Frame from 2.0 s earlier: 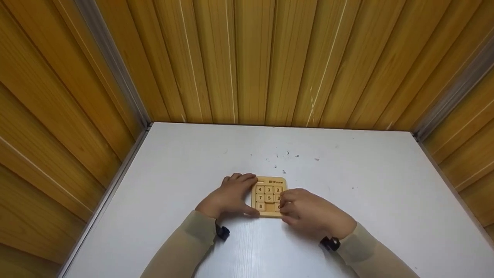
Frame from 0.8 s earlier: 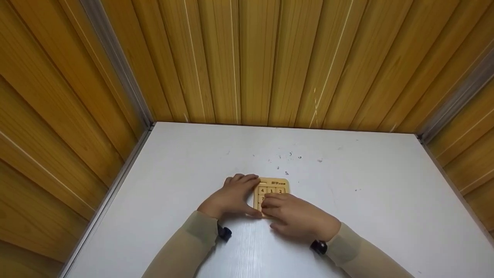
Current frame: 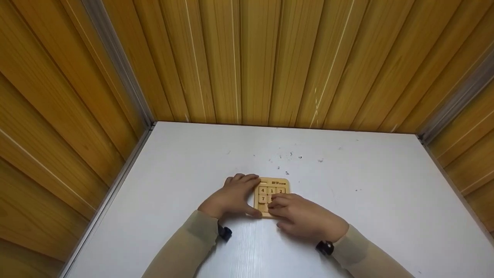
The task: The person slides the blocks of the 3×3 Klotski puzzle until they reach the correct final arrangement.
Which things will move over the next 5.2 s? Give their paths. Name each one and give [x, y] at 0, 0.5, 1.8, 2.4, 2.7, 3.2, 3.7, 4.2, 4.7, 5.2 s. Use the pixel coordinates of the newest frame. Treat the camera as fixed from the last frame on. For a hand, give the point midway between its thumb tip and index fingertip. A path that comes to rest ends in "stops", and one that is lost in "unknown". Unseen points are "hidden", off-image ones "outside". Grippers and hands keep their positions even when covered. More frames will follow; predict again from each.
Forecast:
right hand: [276, 220] [279, 220] [267, 211] [268, 211] [268, 211] [268, 211] [268, 212] [269, 214] [269, 216] [270, 219]

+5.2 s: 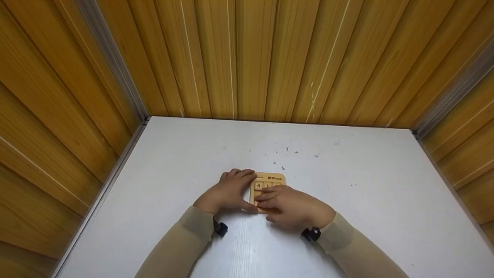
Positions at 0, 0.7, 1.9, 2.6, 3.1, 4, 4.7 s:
right hand: [266, 213] [268, 205] [267, 202] [267, 205] [272, 200] [277, 196] [273, 198]

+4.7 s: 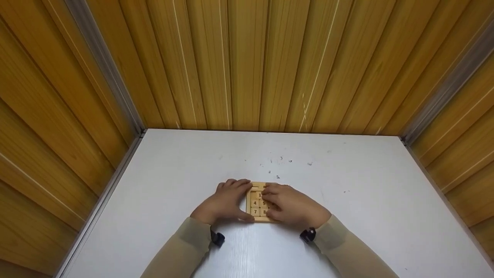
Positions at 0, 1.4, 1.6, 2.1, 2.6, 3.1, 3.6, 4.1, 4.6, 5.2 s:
right hand: [269, 206] [275, 205] [278, 205] [279, 209] [274, 208] [272, 208] [275, 207] [280, 213] stops

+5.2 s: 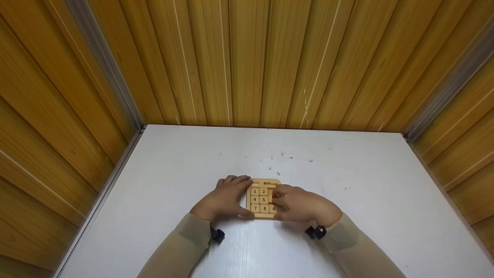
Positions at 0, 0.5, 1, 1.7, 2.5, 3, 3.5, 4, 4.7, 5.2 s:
right hand: [277, 210] [278, 208] [278, 206] [278, 205] [282, 226] [282, 220] [281, 218] stops

